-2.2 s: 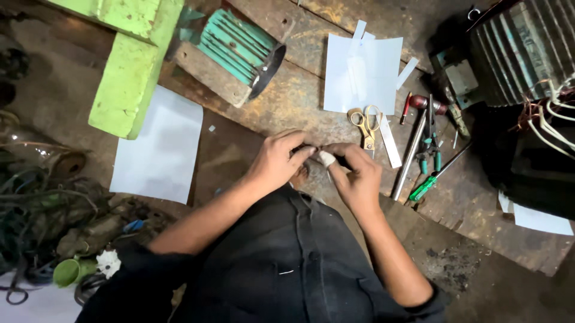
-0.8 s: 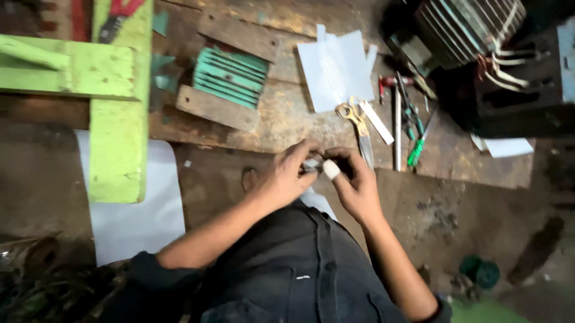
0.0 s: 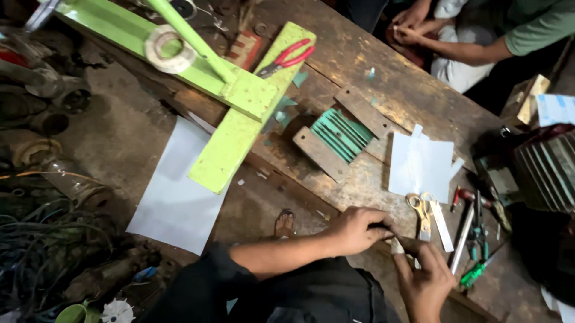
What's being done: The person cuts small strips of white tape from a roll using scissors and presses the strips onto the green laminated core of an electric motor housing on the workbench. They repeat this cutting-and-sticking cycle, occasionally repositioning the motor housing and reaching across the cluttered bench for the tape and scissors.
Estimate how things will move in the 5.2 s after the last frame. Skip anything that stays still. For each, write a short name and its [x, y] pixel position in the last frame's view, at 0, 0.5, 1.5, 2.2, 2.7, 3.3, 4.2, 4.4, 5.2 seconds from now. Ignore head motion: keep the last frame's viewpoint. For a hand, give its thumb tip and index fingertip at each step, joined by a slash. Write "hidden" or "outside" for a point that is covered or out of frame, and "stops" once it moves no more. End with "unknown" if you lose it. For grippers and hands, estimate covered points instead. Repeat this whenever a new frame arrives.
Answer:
gold-handled scissors: [422, 220] [422, 220] [405, 235] [420, 251] [425, 250] [406, 232] [431, 234] stops
small white insulation strip: [390, 235] [391, 244] [386, 210] [405, 235] [416, 227] [386, 208] [393, 212] [367, 198] [346, 163]
left hand: [387, 233]/[390, 229] [389, 244]/[385, 236] [378, 236]/[392, 225] [392, 251]/[402, 250] [412, 224]/[417, 218] [381, 237]/[394, 222] [390, 202]/[394, 197] [363, 199]/[362, 193] [309, 209]/[310, 205]
right hand: [399, 250]/[405, 244] [402, 257]/[403, 249] [404, 234]/[406, 226] [411, 236]/[408, 233] [418, 240]/[425, 234] [401, 231]/[408, 226] [397, 222]/[407, 207] [376, 209]/[379, 196] [343, 165]/[347, 159]

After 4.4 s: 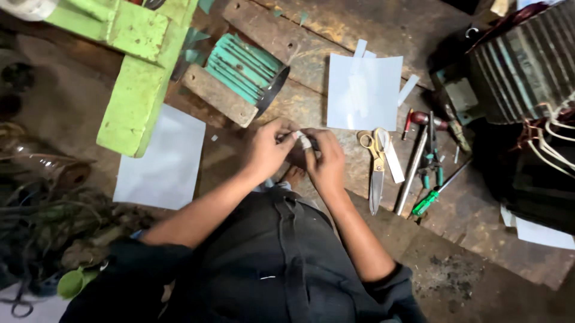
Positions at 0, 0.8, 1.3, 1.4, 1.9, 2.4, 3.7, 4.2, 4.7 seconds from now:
green finned motor housing: [244, 68] [244, 68] [244, 68] [244, 68] [244, 68] [250, 70] [298, 97] [246, 80] [248, 85]
small white insulation strip: [297, 135] [275, 98] [274, 96] [278, 100] [276, 99] hidden hidden hidden hidden
small white insulation strip: hidden hidden hidden hidden hidden hidden hidden [376, 119] [313, 158]
left hand: [295, 137]/[294, 130] [241, 156]/[244, 152] [239, 162]/[242, 157] [239, 163]/[241, 157] [223, 153]/[224, 149] [223, 112]/[221, 90] [243, 102]/[242, 94] [218, 50]/[219, 33] [282, 171]/[290, 158]
right hand: [308, 146]/[307, 131] [273, 101]/[276, 93] [273, 99]/[280, 92] [275, 104]/[283, 93] [279, 109]/[283, 102] [277, 106]/[284, 100] [314, 107]/[309, 101] [365, 131]/[374, 111] [325, 186]/[328, 171]

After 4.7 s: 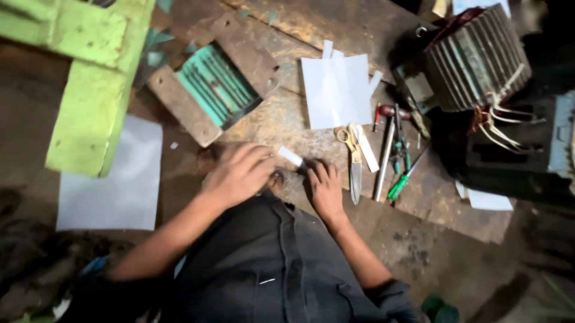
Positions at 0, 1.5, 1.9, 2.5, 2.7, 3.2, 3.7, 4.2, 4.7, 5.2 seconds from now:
gold-handled scissors: [354, 158] [354, 158] [354, 158] [354, 158] [354, 158] [354, 158] [354, 158] [344, 143] [331, 148] [347, 170]
small white insulation strip: [291, 157] hidden hidden hidden hidden [311, 184] [335, 202] [303, 128] [308, 135] [315, 135]
right hand: [306, 183]/[307, 168] [311, 182]/[315, 169] [295, 207]/[304, 195] [286, 199]/[296, 183] [294, 206]/[302, 193] [334, 196]/[341, 189] [346, 201]/[348, 192] [345, 144]/[358, 128] [331, 150]/[331, 138] [335, 144]/[330, 147]

